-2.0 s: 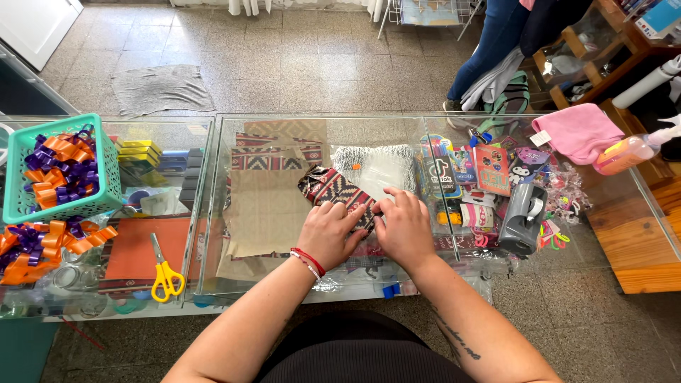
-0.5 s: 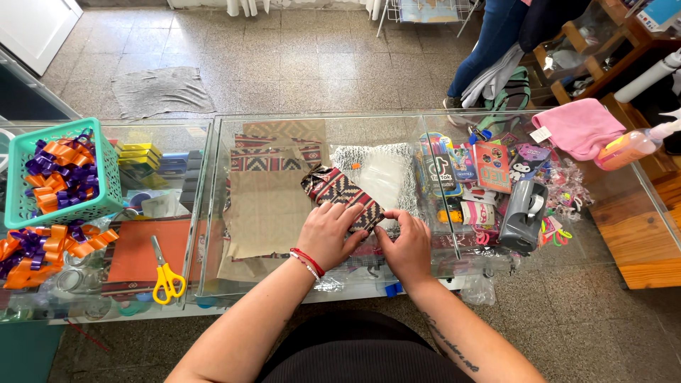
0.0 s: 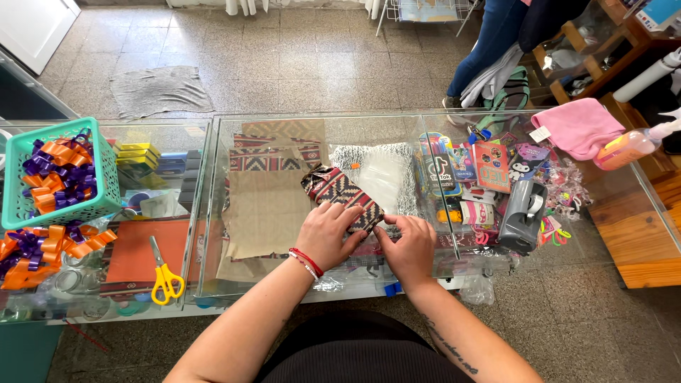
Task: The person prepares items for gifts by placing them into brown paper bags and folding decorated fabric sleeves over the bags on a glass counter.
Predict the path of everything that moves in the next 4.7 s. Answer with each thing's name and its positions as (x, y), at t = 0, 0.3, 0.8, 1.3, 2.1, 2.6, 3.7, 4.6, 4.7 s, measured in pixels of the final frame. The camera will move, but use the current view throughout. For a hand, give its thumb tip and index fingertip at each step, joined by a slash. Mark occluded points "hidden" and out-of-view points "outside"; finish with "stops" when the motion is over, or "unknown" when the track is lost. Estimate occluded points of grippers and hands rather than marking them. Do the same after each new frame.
left hand: (363, 233)/(361, 209) (363, 234)/(362, 211) (362, 234)/(363, 211) (363, 235)/(361, 214) (362, 234)/(362, 214) (362, 235)/(363, 215) (362, 240)/(364, 214) (367, 233)/(366, 203) (362, 226)/(376, 208)
right hand: (375, 230)/(386, 222) (373, 231)/(382, 226) (370, 224)/(381, 227) (372, 226)/(380, 228) (374, 226)/(381, 227) (378, 232)/(385, 234) (388, 245)/(388, 244) stops

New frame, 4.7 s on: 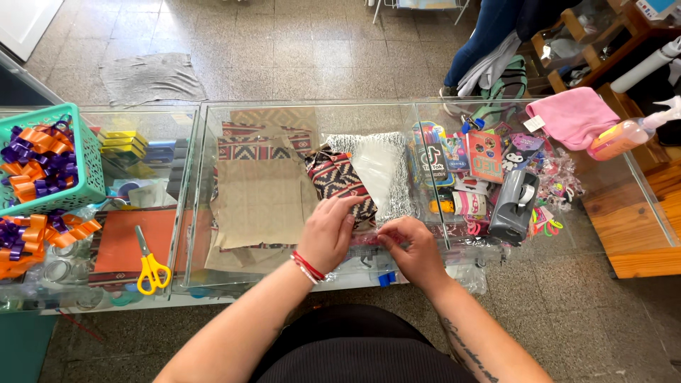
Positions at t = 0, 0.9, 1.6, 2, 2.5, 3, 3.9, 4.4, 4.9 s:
patterned wrapping paper with brown backing: (339, 188) (341, 186) (341, 186) (341, 186) (341, 186) (342, 182) (320, 198) (320, 199) (313, 198)
left hand: (351, 216)/(365, 197) (375, 219)/(377, 212) (427, 241)/(440, 205) (385, 202)/(396, 198) (348, 203)/(353, 192) (355, 216)/(358, 196) (289, 238)/(278, 211) (275, 211)/(281, 182) (284, 214)/(287, 205)
right hand: (376, 236)/(378, 234) (378, 224)/(384, 220) (454, 208)/(455, 222) (561, 186)/(549, 179) (549, 180)/(554, 183) (370, 231)/(354, 216) (361, 202)/(364, 208) (361, 206)/(350, 201) (344, 181)/(331, 172)

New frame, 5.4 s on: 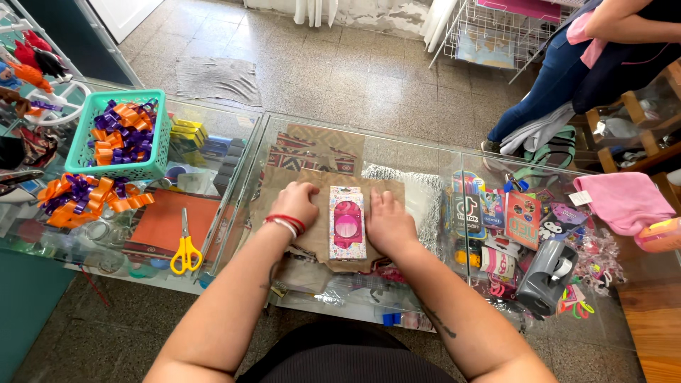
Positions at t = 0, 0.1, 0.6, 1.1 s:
left hand: (308, 204)/(317, 193) (312, 209)/(321, 195) (322, 222)/(324, 197) (324, 223)/(324, 196)
right hand: (367, 215)/(374, 194) (367, 216)/(373, 193) (364, 224)/(372, 197) (381, 223)/(406, 198)

